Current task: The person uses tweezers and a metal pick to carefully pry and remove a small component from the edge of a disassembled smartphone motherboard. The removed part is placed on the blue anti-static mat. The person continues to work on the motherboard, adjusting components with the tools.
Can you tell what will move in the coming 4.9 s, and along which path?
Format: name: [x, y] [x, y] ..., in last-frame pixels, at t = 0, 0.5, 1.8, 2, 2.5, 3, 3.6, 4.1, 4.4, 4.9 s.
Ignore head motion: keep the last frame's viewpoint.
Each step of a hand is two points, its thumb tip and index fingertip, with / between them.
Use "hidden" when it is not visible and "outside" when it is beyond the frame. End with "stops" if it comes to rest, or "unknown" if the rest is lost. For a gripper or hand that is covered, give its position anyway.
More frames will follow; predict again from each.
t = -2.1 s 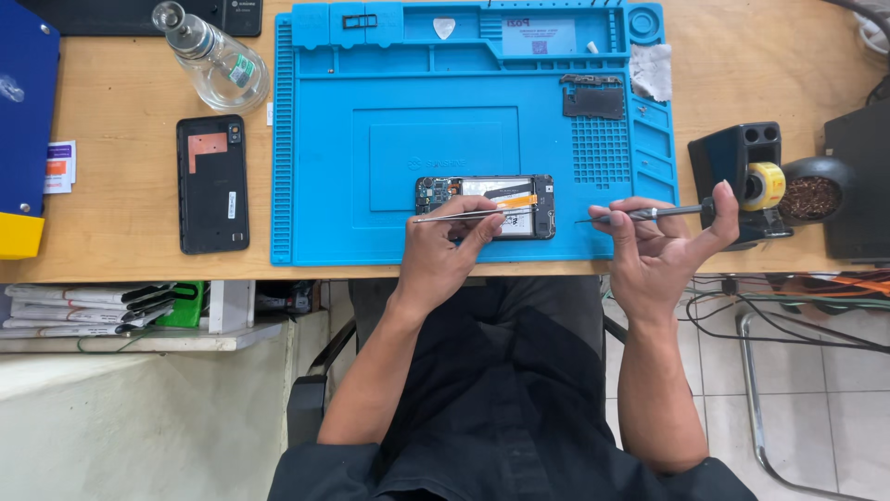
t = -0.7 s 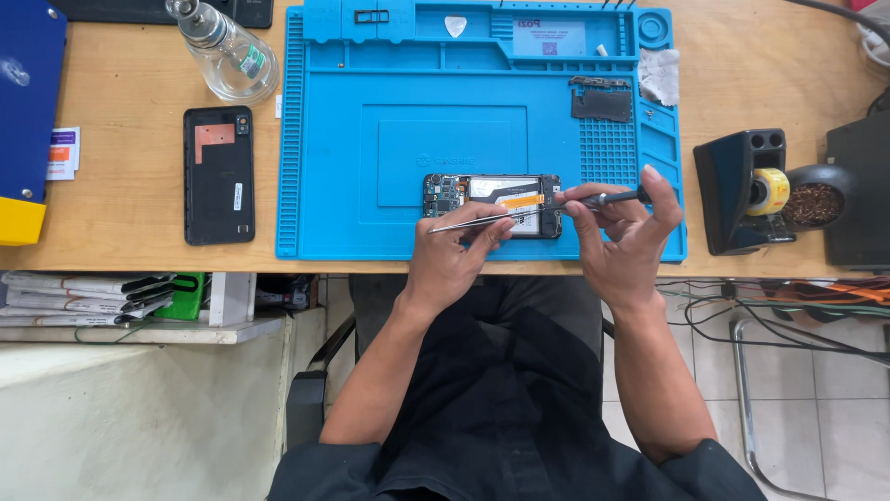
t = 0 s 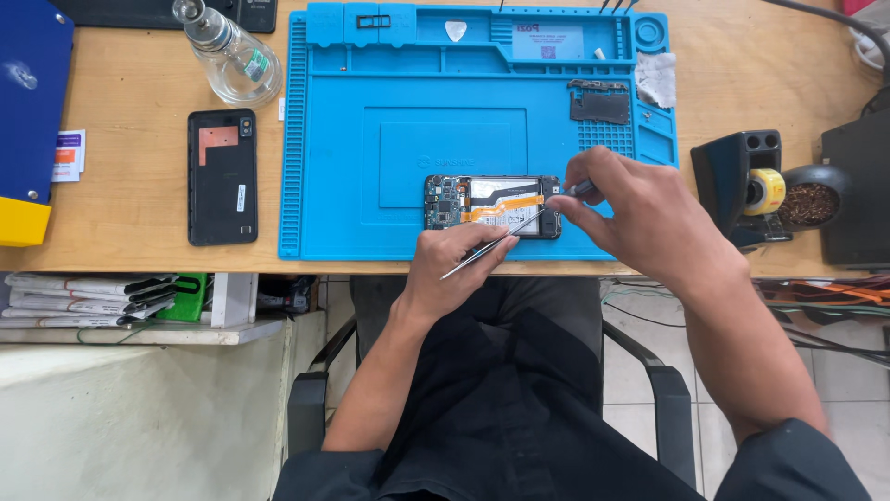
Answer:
metal tweezers: [492, 245] [502, 258] [506, 269] stops
left hand: [514, 236]/[513, 232] [522, 252]/[517, 251] [522, 261]/[516, 252] stops

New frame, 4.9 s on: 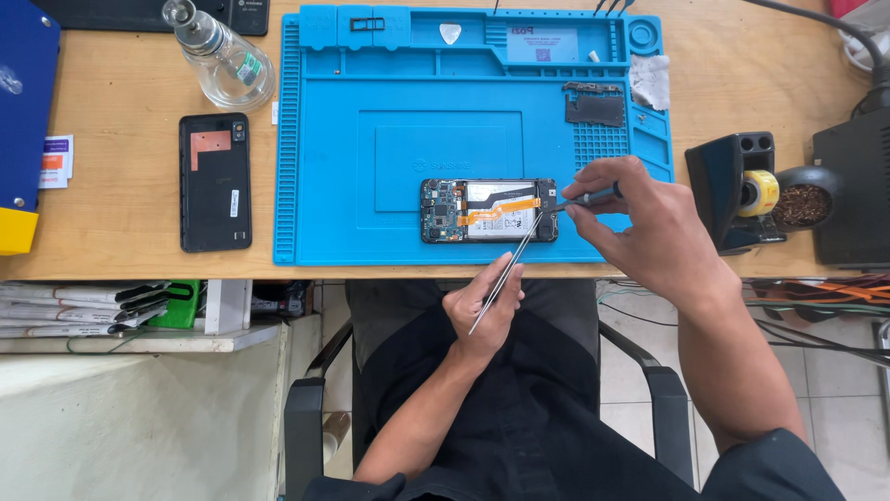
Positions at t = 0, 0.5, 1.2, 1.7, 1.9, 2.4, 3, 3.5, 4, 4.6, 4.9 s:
metal tweezers: [505, 276] [505, 276] [590, 253] [631, 221] [632, 221] [634, 222] [624, 239] [407, 245] [382, 227] stops
precision screwdriver: [585, 199] [603, 195] [696, 229] [690, 227] [688, 227] [694, 229] [732, 248] [686, 233] [601, 168] stops
left hand: [520, 269]/[511, 256] [523, 275]/[509, 256] [605, 248]/[615, 235] [650, 210]/[655, 199] [651, 209]/[654, 201] [648, 212]/[650, 207] [642, 242]/[646, 217] [427, 237]/[417, 225] [393, 213]/[385, 203] stops
right hand: [575, 213]/[581, 177] [587, 205]/[608, 171] [688, 231]/[702, 253] [678, 223]/[687, 254] [679, 224]/[688, 253] [685, 226]/[696, 254] [725, 240]/[790, 267] [650, 246]/[719, 211] [587, 179]/[641, 126] [582, 181]/[630, 122] [582, 179]/[629, 120]

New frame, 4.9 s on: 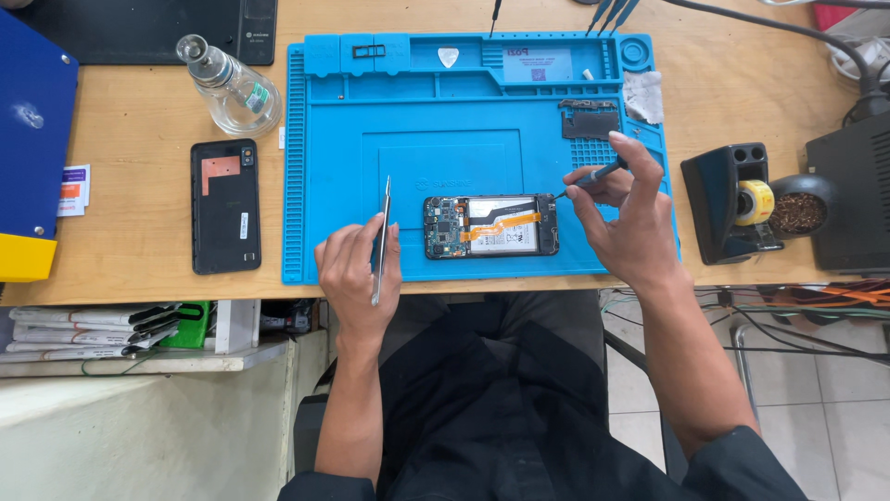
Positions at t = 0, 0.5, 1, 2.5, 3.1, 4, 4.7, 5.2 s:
metal tweezers: [382, 241] [388, 242] [407, 254] [408, 255] [408, 254] [408, 254] [408, 255] [488, 245]
left hand: [394, 226]/[385, 217] [400, 231]/[394, 219] [426, 248]/[417, 236] [425, 246]/[412, 234] [425, 247]/[414, 235] [425, 247]/[412, 235] [425, 247]/[414, 234] [511, 248]/[505, 229]
right hand: [577, 192]/[620, 135] [570, 195]/[603, 141] [570, 193]/[587, 155] [567, 192]/[581, 167] [568, 187]/[594, 155] [593, 191]/[598, 172] [568, 197]/[597, 163] [580, 187]/[604, 159]

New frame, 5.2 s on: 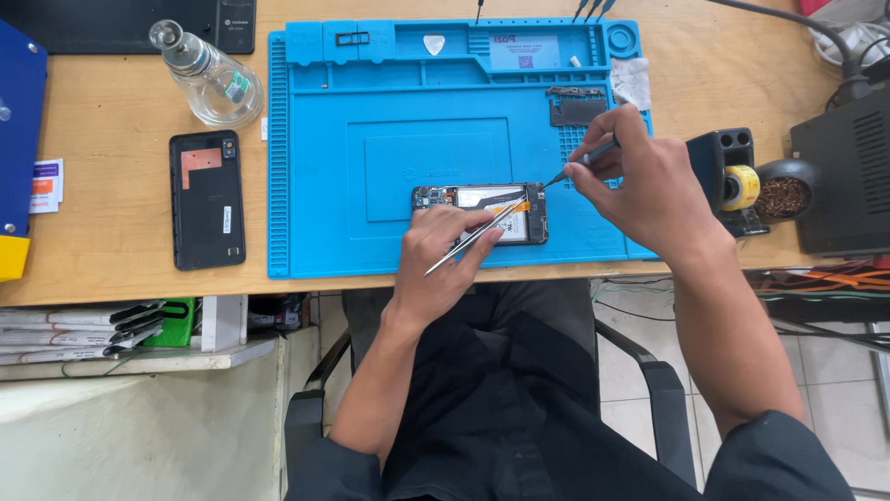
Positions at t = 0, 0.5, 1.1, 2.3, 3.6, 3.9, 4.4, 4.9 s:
metal tweezers: [477, 234] [507, 227] [507, 228] [509, 229] [520, 244] stops
precision screwdriver: [581, 161] [584, 164] [599, 161] [614, 190] [578, 167] [578, 169] [579, 173] [578, 180]
left hand: [501, 235]/[495, 217] [526, 222]/[522, 208] [526, 223]/[522, 210] [525, 222]/[525, 212] [536, 234]/[531, 225] [536, 234]/[534, 227] stops
right hand: [569, 174]/[592, 144] [580, 175]/[597, 152] [596, 168]/[615, 147] [609, 187]/[645, 185] [577, 175]/[582, 160] [577, 174]/[583, 161] [574, 179]/[581, 166] [576, 187]/[584, 185]

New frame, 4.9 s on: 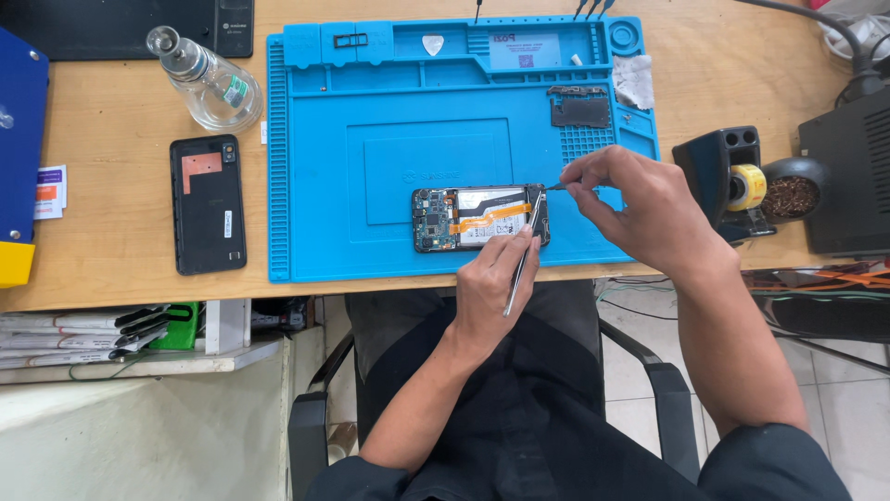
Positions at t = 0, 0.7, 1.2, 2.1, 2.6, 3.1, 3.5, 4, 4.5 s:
right hand: [576, 190]/[584, 189] [572, 185]/[579, 172] [563, 185]/[588, 170] [570, 181]/[583, 172] [572, 184]/[578, 170] [557, 187]/[573, 169] [575, 188]/[576, 177] [560, 194]/[578, 162] [571, 192]/[589, 173]

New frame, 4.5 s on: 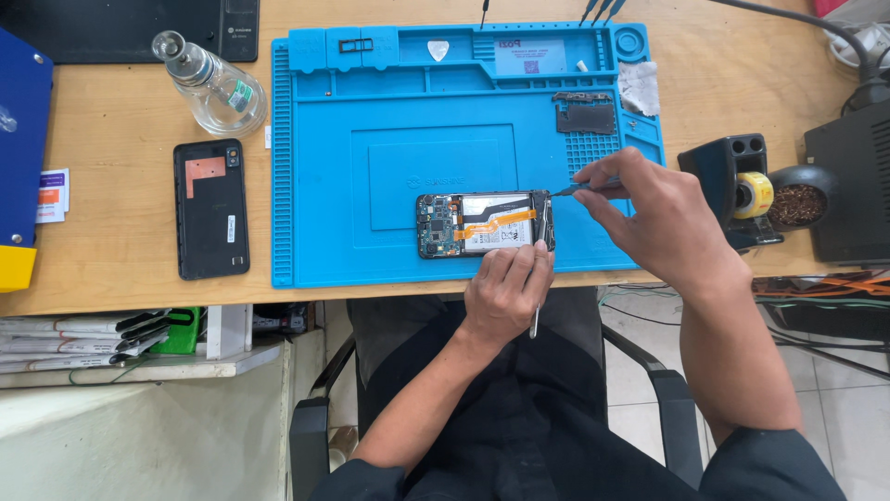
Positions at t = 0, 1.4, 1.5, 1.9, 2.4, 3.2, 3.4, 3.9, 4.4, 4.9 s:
metal tweezers: [540, 267] [626, 232] [632, 228] [635, 222] [633, 225] [639, 234] [563, 261] [397, 248] stops
precision screwdriver: [587, 186] [699, 230] [697, 229] [698, 229] [701, 230] [718, 260] [708, 263] [634, 206] [604, 196] [598, 195]
left hand: [552, 252]/[545, 249] [645, 229]/[645, 215] [651, 225]/[652, 208] [655, 216]/[656, 206] [654, 221]/[654, 209] [659, 235]/[661, 215] [584, 257]/[578, 241] [412, 235]/[401, 224] [406, 228]/[399, 219] [406, 228]/[399, 219]
right hand: [578, 200]/[596, 181] [696, 232]/[714, 261] [696, 233]/[715, 263] [699, 230]/[708, 256] [700, 232]/[720, 264] [710, 253]/[763, 276] [701, 257]/[758, 264] [613, 205]/[664, 173] [589, 198]/[620, 156] [584, 199]/[610, 163]

